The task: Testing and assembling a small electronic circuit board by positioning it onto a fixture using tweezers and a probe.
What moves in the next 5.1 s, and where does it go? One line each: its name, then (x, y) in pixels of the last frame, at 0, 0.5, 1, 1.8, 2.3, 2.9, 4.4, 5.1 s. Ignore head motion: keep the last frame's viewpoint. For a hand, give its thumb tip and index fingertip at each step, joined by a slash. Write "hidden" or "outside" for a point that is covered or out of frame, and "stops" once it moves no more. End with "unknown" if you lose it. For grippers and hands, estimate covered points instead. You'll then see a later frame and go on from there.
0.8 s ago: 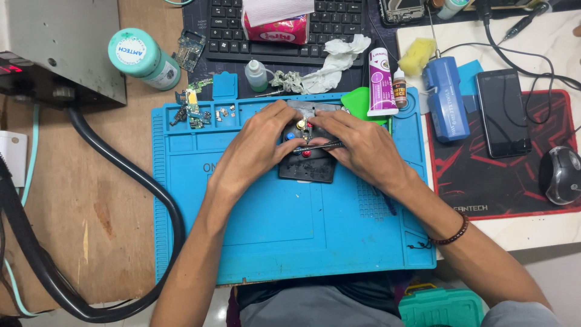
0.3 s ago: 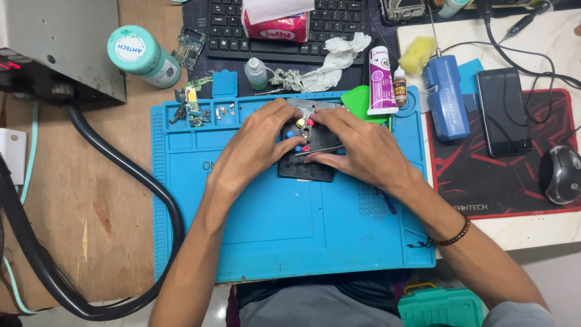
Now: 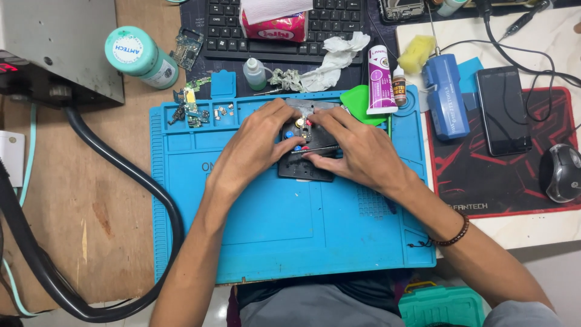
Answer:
black metal tweezers: (317, 150) (319, 146) (328, 139) (326, 137) (326, 139) (319, 144) stops
red-capped fixture pin: (306, 149) (309, 143) (314, 137) stops
left hand: (299, 140)/(301, 117) (299, 140)/(302, 117) (299, 141)/(302, 117) (301, 139)/(302, 117) (299, 139)/(302, 116) (301, 139)/(302, 116) (293, 130)/(294, 132) (292, 130)/(297, 119)
right hand: (312, 156)/(309, 121) (318, 151)/(310, 121) (324, 140)/(313, 121) (323, 137)/(315, 121) (321, 139)/(314, 120) (318, 150)/(310, 120) stops

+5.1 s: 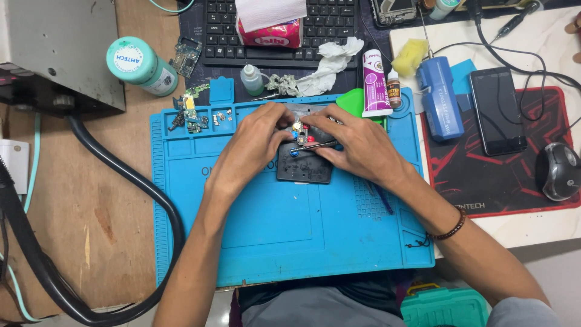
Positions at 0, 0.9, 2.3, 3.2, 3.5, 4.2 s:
black metal tweezers: (316, 145) (316, 144) (319, 144) (324, 136) (319, 139) (317, 139)
left hand: (289, 133)/(294, 123) (292, 158)/(299, 122) (295, 156)/(300, 114) stops
right hand: (313, 149)/(305, 125) (314, 149)/(303, 125) (316, 151)/(306, 119) (315, 128)/(308, 120) stops

